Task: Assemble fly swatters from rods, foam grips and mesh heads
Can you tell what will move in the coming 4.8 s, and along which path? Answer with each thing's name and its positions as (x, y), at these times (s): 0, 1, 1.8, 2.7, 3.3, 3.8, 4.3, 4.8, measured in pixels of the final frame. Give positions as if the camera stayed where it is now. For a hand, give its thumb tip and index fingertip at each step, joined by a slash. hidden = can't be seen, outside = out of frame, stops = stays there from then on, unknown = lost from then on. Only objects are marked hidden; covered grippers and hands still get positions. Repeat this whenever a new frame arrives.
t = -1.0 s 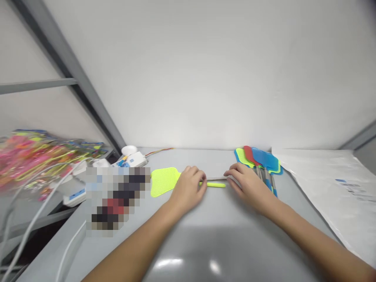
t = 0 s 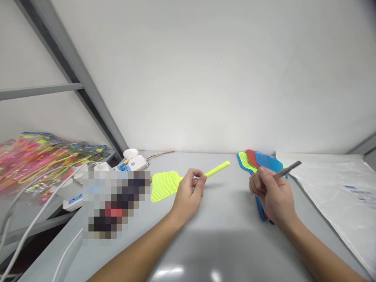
neon yellow foam grip: (213, 172) (220, 205) hidden (230, 209) (227, 210) (225, 205) (243, 197) (242, 204)
telescopic metal rod: (281, 174) (281, 169) (248, 176) (250, 190) hidden hidden (223, 213) hidden
left hand: (204, 176)/(203, 180) (232, 208)/(221, 208) (233, 212)/(223, 215) (231, 216)/(223, 220) (228, 219)/(221, 223) (228, 210)/(224, 219) (230, 215)/(221, 221) (231, 229)/(218, 231)
right hand: (258, 170)/(261, 188) (260, 160)/(257, 187) (222, 180)/(232, 204) (260, 156)/(264, 190) (257, 154)/(259, 197) (250, 152)/(251, 186) (282, 146)/(285, 169) (272, 147)/(271, 169)

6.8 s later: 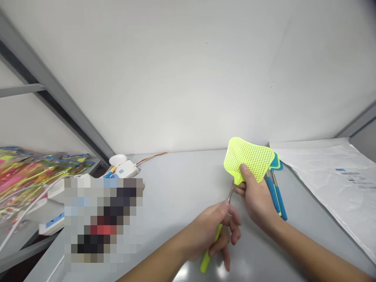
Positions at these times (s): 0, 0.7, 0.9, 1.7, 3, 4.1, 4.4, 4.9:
neon yellow foam grip: (211, 248) (212, 244) (211, 245) (202, 249) (203, 244) (198, 252) (194, 255) (188, 254)
telescopic metal rod: (229, 199) (229, 203) (229, 203) (222, 209) (218, 203) (238, 192) (231, 192) (246, 188)
neon yellow mesh head: (248, 160) (247, 165) (248, 164) (243, 168) (232, 165) (281, 136) (274, 136) (317, 125)
left hand: (227, 201)/(239, 223) (225, 200)/(238, 228) (226, 200)/(238, 229) (221, 194)/(220, 226) (219, 192)/(222, 216) (226, 202)/(230, 221) (223, 197)/(234, 215) (226, 201)/(227, 224)
right hand: (241, 165)/(246, 179) (242, 168)/(243, 182) (242, 169)/(244, 185) (237, 172)/(241, 190) (225, 176)/(220, 188) (264, 150)/(257, 158) (243, 164)/(235, 177) (273, 151)/(260, 164)

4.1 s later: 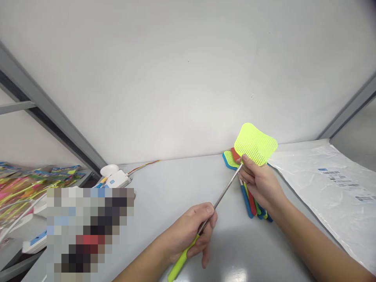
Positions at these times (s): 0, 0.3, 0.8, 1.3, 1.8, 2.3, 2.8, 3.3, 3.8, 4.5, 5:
neon yellow foam grip: (183, 259) (178, 262) (172, 261) (172, 260) (164, 256) (159, 248) (147, 238) (173, 207) (187, 191) (204, 204) (201, 202)
telescopic metal rod: (222, 197) (216, 197) (227, 193) (236, 182) (246, 167) (273, 161) (280, 166) (276, 157) (275, 161) (263, 168) (267, 171)
neon yellow mesh head: (256, 143) (250, 143) (280, 133) (289, 125) (312, 98) (359, 92) hidden hidden hidden hidden hidden
left hand: (211, 207)/(214, 226) (209, 203)/(219, 220) (210, 207)/(211, 229) (213, 210)/(210, 229) (207, 206)/(200, 228) (204, 209)/(192, 230) (195, 210)/(181, 225) (194, 202)/(184, 217) (195, 192)/(185, 203) (209, 206)/(198, 218) (205, 202)/(194, 214)
right hand: (243, 156)/(239, 164) (226, 170)/(219, 183) (250, 157)/(241, 169) (253, 157)/(243, 164) (239, 167)/(232, 181) (288, 141)/(283, 152) (321, 135)/(317, 145) (255, 164)/(243, 174) (281, 152)/(270, 161) (230, 183)/(220, 190) (264, 158)/(243, 158)

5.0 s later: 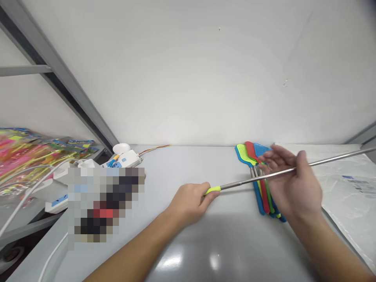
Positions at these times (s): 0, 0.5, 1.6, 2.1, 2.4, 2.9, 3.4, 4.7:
neon yellow foam grip: (211, 190) (215, 193) (208, 185) (219, 192) (223, 196) (226, 186) (279, 165) (267, 193)
telescopic metal rod: (297, 168) (313, 180) (253, 178) (242, 188) (247, 191) (227, 172) (270, 157) (252, 176)
neon yellow mesh head: hidden hidden (352, 168) (304, 177) (315, 177) (251, 134) (277, 136) (243, 153)
bunch of colorful fly swatters: (257, 170) (257, 170) (257, 170) (257, 170) (257, 170) (257, 170) (257, 170) (245, 170)
left hand: (217, 191)/(203, 201) (216, 195)/(206, 203) (209, 187)/(197, 195) (220, 195)/(207, 203) (223, 199)/(211, 208) (222, 189)/(220, 201) (264, 168)/(261, 183) (265, 194)/(252, 179)
right hand: (294, 153)/(268, 151) (251, 171)/(226, 175) (306, 159)/(269, 149) (269, 170)/(243, 159) (278, 171)/(253, 156) (252, 178)/(238, 169) (282, 181)/(276, 174) (252, 199)/(250, 175)

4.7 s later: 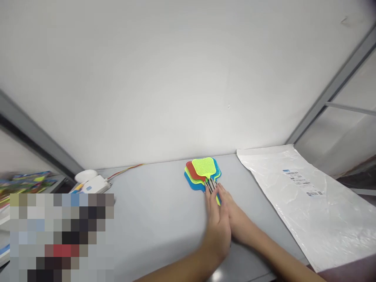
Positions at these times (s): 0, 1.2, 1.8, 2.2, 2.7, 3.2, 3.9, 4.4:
neon yellow foam grip: (217, 200) (168, 187) (176, 185) (176, 185) (176, 185) (176, 185) hidden hidden
telescopic metal rod: (211, 186) (165, 182) (161, 184) (161, 184) (161, 184) (161, 184) (158, 184) (170, 170)
neon yellow mesh head: (204, 167) (132, 187) (134, 186) (134, 186) (134, 186) (134, 186) (133, 187) (140, 164)
bunch of colorful fly swatters: (207, 182) (149, 189) (160, 187) stops
left hand: (222, 200)/(215, 188) (183, 191)/(175, 173) (187, 199)/(183, 183) (194, 227)/(190, 199) (192, 229)/(191, 201) (188, 228)/(190, 203) (179, 217)/(176, 208) (176, 210)/(177, 204)
right hand: (215, 206)/(214, 185) (174, 193)/(171, 181) (198, 204)/(194, 184) (197, 226)/(190, 205) (198, 227)/(190, 206) (201, 214)/(194, 207) (156, 184)/(158, 185) (169, 176)/(169, 174)

